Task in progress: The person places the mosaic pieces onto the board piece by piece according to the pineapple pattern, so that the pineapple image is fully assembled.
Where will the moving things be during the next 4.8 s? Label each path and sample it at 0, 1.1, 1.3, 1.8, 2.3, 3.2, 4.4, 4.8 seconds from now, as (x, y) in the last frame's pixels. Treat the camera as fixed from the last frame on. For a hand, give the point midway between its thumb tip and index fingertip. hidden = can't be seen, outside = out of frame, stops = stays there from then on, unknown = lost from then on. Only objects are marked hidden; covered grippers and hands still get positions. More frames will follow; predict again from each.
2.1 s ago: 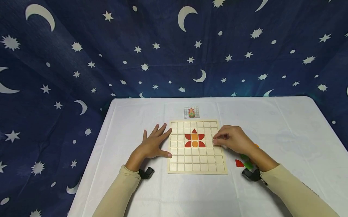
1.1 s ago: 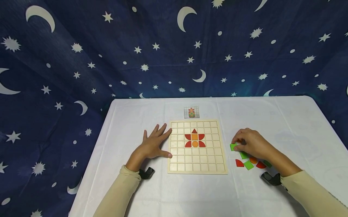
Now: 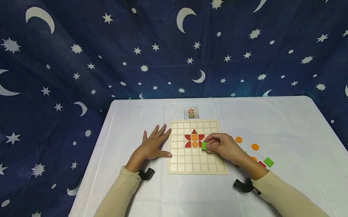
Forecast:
green square tile: (205, 146) (196, 152) stops
orange round tile: (239, 140) (239, 140) (239, 140) (239, 140) (239, 140) (239, 140) (215, 147) (207, 149)
right hand: (206, 147) (198, 153) (198, 152) (200, 152) (222, 144) (240, 140) (216, 147) (209, 150)

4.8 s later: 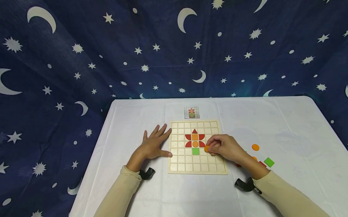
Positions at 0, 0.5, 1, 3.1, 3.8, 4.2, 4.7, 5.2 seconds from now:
orange round tile: (256, 147) (256, 147) (256, 147) (255, 146) (233, 142) (211, 145) (193, 150) (189, 152)
right hand: (209, 150) (206, 152) (206, 152) (255, 148) (232, 144) (212, 147) (195, 150) (190, 152)

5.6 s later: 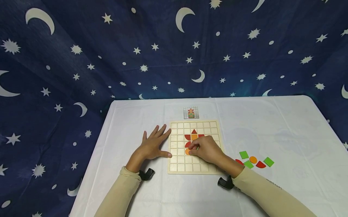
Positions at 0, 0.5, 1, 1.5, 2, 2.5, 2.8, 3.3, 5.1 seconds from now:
orange round tile: (253, 160) (253, 160) (253, 160) (253, 160) (253, 160) (252, 158) (252, 157) (223, 146) (196, 159)
right hand: (190, 153) (192, 153) (212, 147) (238, 147) (252, 158) (254, 160) (253, 158) (224, 150) (198, 162)

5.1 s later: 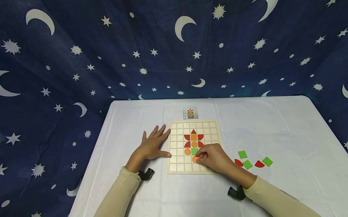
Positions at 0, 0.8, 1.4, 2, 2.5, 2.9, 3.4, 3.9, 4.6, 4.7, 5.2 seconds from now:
green square tile: (243, 154) (243, 154) (242, 154) (242, 154) (241, 152) (220, 154) (205, 158) stops
right hand: (197, 161) (199, 162) (216, 155) (241, 155) (241, 155) (222, 155) (208, 159) (205, 160) (208, 160) (208, 160) (226, 152)

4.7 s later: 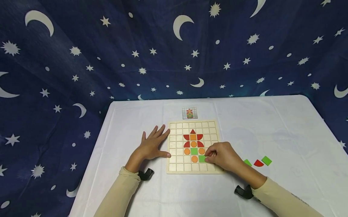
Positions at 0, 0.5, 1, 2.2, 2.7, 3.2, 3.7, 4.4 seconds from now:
green square tile: (247, 163) (247, 163) (245, 164) (221, 153) (198, 157) (188, 160) stops
right hand: (208, 160) (225, 151) (244, 164) (222, 153) (199, 157) (189, 160) (189, 160) (194, 159)

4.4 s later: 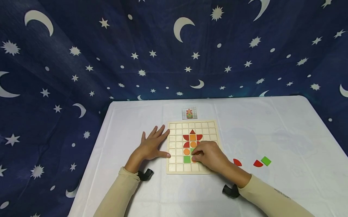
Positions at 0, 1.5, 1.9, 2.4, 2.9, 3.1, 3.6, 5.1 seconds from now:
green square tile: (266, 161) (265, 161) (262, 156) (221, 155) (198, 165) (195, 166) stops
right hand: (194, 158) (267, 162) (263, 158) (223, 156) (199, 165) (197, 167) (198, 169) (237, 164)

